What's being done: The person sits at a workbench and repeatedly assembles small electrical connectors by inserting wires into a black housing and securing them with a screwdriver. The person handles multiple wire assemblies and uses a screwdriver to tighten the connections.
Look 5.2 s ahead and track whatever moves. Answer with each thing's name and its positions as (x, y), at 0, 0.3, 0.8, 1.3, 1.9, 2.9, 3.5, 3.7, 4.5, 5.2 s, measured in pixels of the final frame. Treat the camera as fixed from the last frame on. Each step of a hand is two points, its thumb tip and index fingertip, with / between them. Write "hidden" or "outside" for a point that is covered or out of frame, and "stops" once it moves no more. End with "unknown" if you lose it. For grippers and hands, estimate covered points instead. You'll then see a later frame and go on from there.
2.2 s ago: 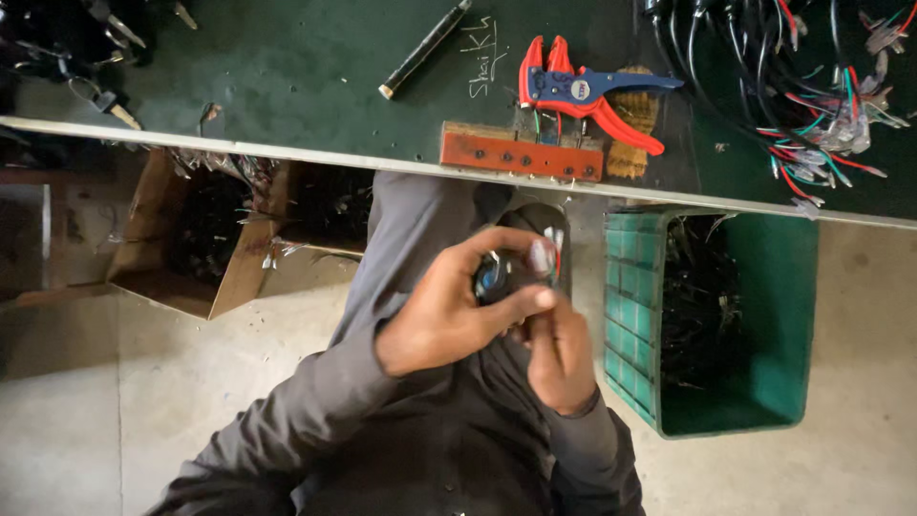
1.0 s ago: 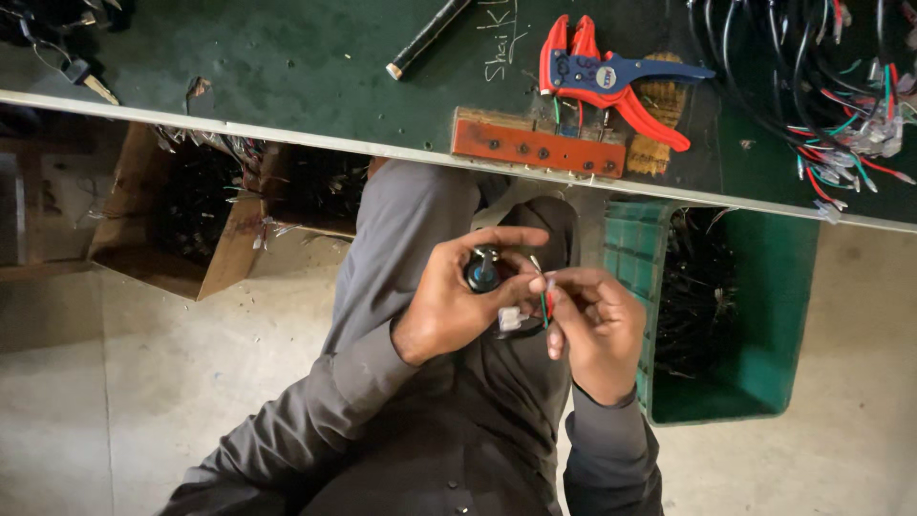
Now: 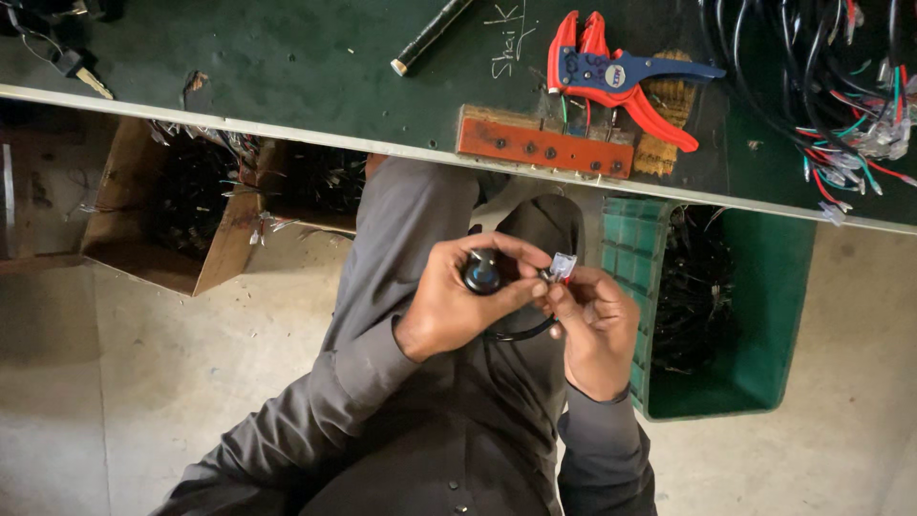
black ignition switch with wired cable: (484, 275) (481, 275) (489, 272) (493, 253) (494, 247) (490, 209) (491, 197) (531, 214) (540, 193) (506, 201)
left hand: (539, 286)/(545, 260) (536, 283)/(534, 269) (541, 274)/(540, 262) (545, 260)/(542, 258) (544, 246)/(544, 244) (539, 203)/(537, 204) (539, 167)/(518, 161) (576, 199)/(563, 167) (590, 186)/(579, 172) (558, 198)/(547, 214)
right hand: (557, 286)/(556, 273) (548, 294)/(548, 278) (549, 282)/(550, 272) (547, 265)/(547, 258) (545, 254)/(542, 257) (559, 193)/(562, 198) (572, 204)/(585, 194) (582, 198)/(589, 187) (597, 190)/(596, 184) (582, 202)/(590, 207)

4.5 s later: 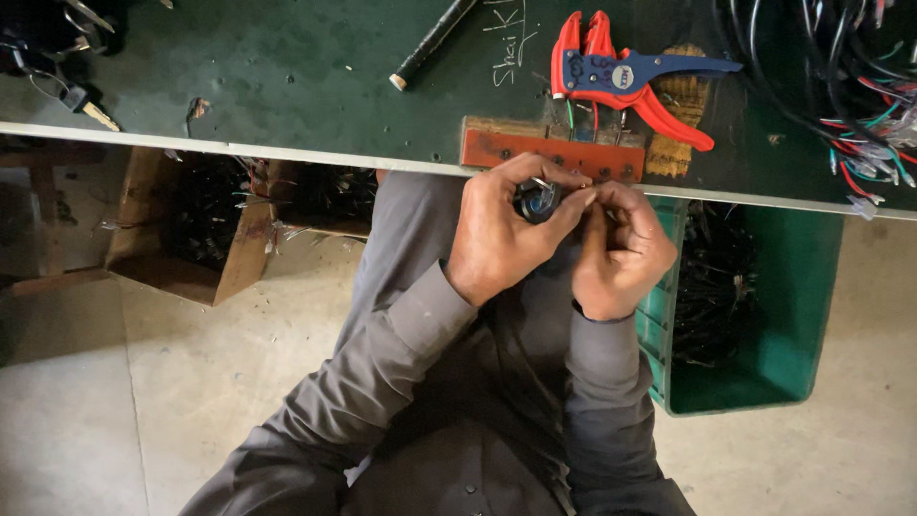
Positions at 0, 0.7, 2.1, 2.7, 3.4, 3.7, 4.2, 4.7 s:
black ignition switch with wired cable: (537, 202) (505, 208) (499, 208) (503, 201) (569, 307) (563, 308) (566, 309) (561, 296)
black-headed keys on ring: hidden hidden hidden hidden (599, 312) (609, 315) (617, 327) (837, 383)
left hand: (588, 197)/(576, 182) (557, 204)/(547, 220) (545, 198)/(548, 209) (548, 192)/(542, 202) (564, 352)/(595, 286) (564, 344)/(590, 305) (563, 339)/(594, 306) (571, 326)/(599, 284)
right hand: (597, 196)/(596, 190) (584, 206)/(591, 212) (600, 202)/(600, 209) (558, 226)/(557, 213) (610, 243)/(592, 238) (598, 333)/(613, 306) (593, 339)/(616, 294) (802, 376)/(767, 341)

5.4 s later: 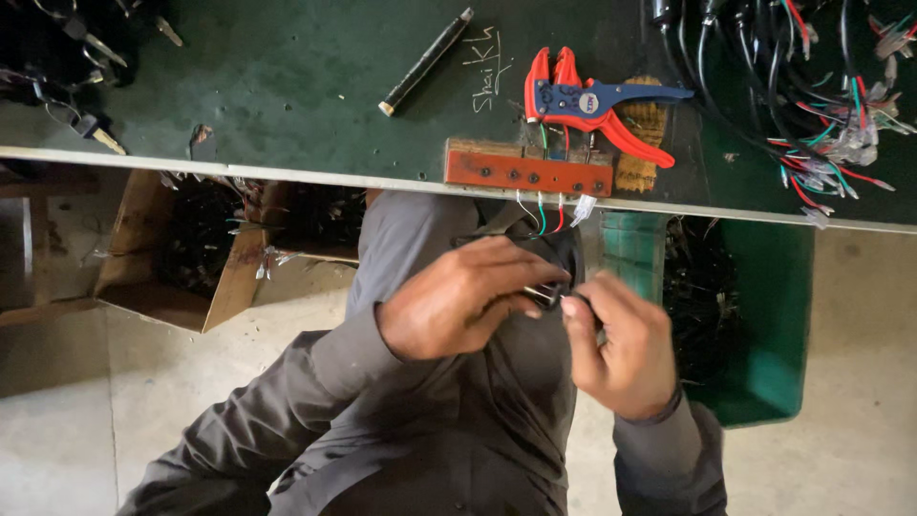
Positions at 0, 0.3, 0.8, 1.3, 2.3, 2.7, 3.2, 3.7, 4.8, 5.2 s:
black ignition switch with wired cable: (539, 292) (564, 313) (838, 48) hidden hidden hidden hidden hidden hidden hidden
black ignition switch with wired cable: hidden hidden hidden hidden (496, 260) (482, 254) (487, 266) (475, 240) (484, 226) (484, 224)
black-headed keys on ring: (576, 304) (608, 330) hidden hidden hidden hidden hidden hidden hidden hidden
left hand: (529, 315)/(560, 272) (542, 337)/(586, 283) unknown
right hand: (574, 301)/(575, 316) (592, 317)/(552, 317) (808, 177)/(822, 151) (570, 278)/(566, 263) (555, 288)/(555, 281) (562, 290)/(557, 281) (542, 293)/(544, 282) (538, 235)/(545, 239) (550, 219)/(559, 222) (550, 214)/(558, 216)

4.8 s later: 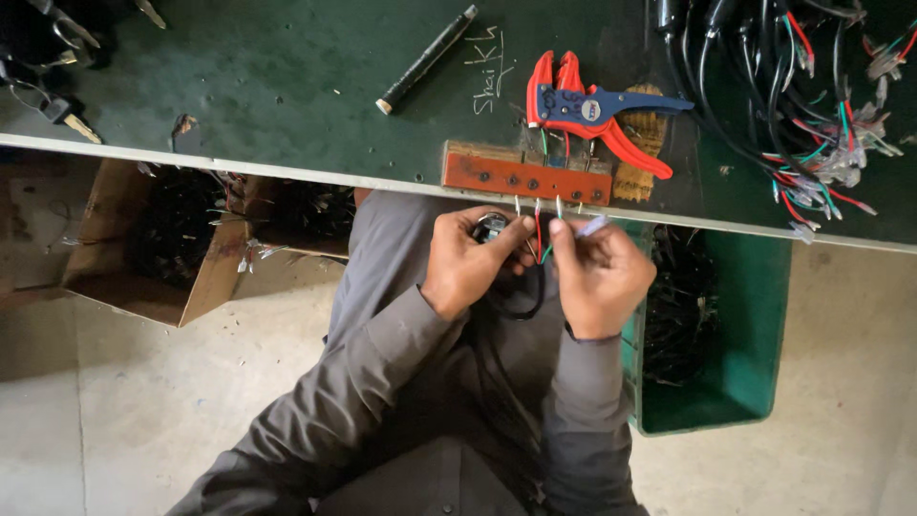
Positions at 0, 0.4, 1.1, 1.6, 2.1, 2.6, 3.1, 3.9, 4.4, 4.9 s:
black ignition switch with wired cable: (490, 231) (490, 229) (490, 222) (492, 222) (489, 223) (552, 349) (551, 325) (524, 300) (537, 286) (533, 285)
black-headed keys on ring: hidden hidden hidden hidden hidden hidden (570, 334) (609, 377) (602, 313) (591, 309)
left hand: (529, 220)/(532, 237) (530, 219)/(529, 234) (527, 213)/(530, 222) (528, 210)/(527, 213) (526, 204)/(523, 212) (542, 384)/(574, 351) (511, 333)/(545, 315) (516, 325)/(551, 292) (533, 304)/(564, 261) (523, 301)/(563, 254)
right hand: (558, 227)/(568, 230) (557, 220)/(565, 223) (577, 214)/(555, 228) (549, 227)/(551, 225) (532, 228)/(527, 219) (558, 237)/(538, 239) (567, 342)/(569, 322) (607, 386)/(603, 368) (603, 296)/(622, 288) (581, 297)/(595, 287)

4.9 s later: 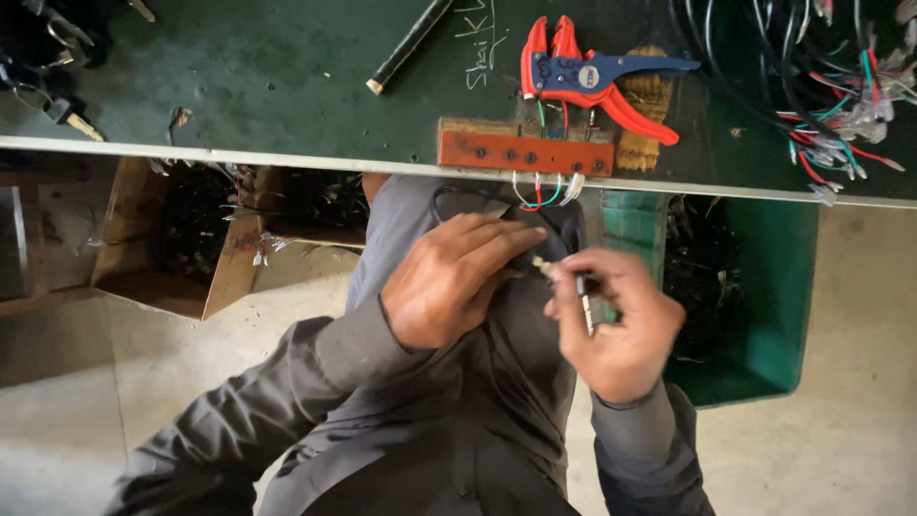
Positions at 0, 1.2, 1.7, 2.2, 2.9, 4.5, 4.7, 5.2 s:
black ignition switch with wired cable: (510, 261) (531, 300) (529, 296) (532, 296) (536, 293) (542, 300) (553, 299) (821, 283)
left hand: (502, 279)/(538, 227) (525, 325)/(542, 275) (519, 319)/(534, 268) (519, 316)/(534, 266) (524, 317)/(539, 267) (512, 321)/(557, 276) (514, 321)/(556, 272) (454, 247)/(471, 208)
right hand: (563, 272)/(575, 260) (557, 187)/(555, 185) (561, 192)/(552, 194) (557, 184)/(550, 203) (511, 191)/(508, 187) (574, 301)/(572, 320) (589, 278)/(571, 293) (584, 311)/(579, 272)

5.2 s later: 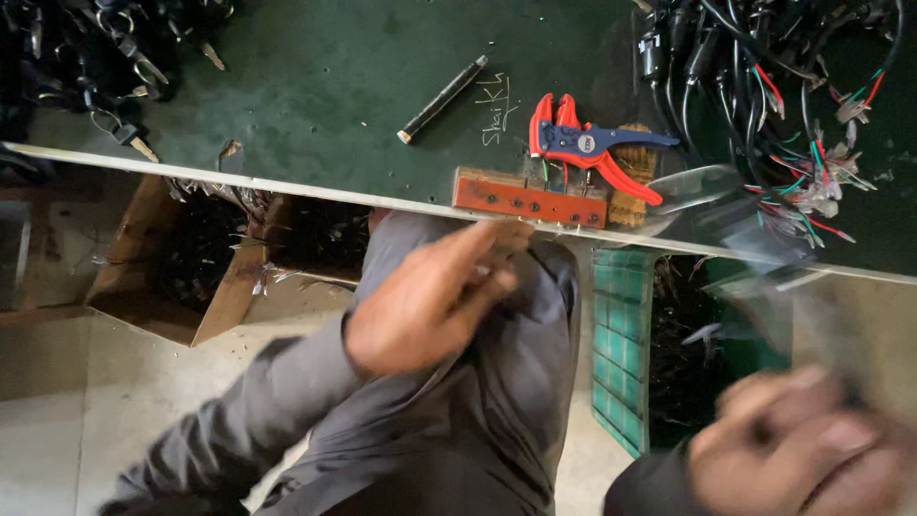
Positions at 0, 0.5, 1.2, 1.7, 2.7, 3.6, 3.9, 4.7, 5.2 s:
black ignition switch with wired cable: hidden hidden (522, 388) (452, 300) (473, 334) (505, 300) (512, 298) (481, 263) (479, 255)
right hand: (589, 353)/(585, 317) (608, 294)/(602, 291) (727, 320)/(681, 313) (594, 318)/(561, 309) (539, 365)/(541, 337) (563, 305)/(557, 298) (562, 316)/(560, 313) (537, 257)/(544, 263) (532, 247)/(539, 254)

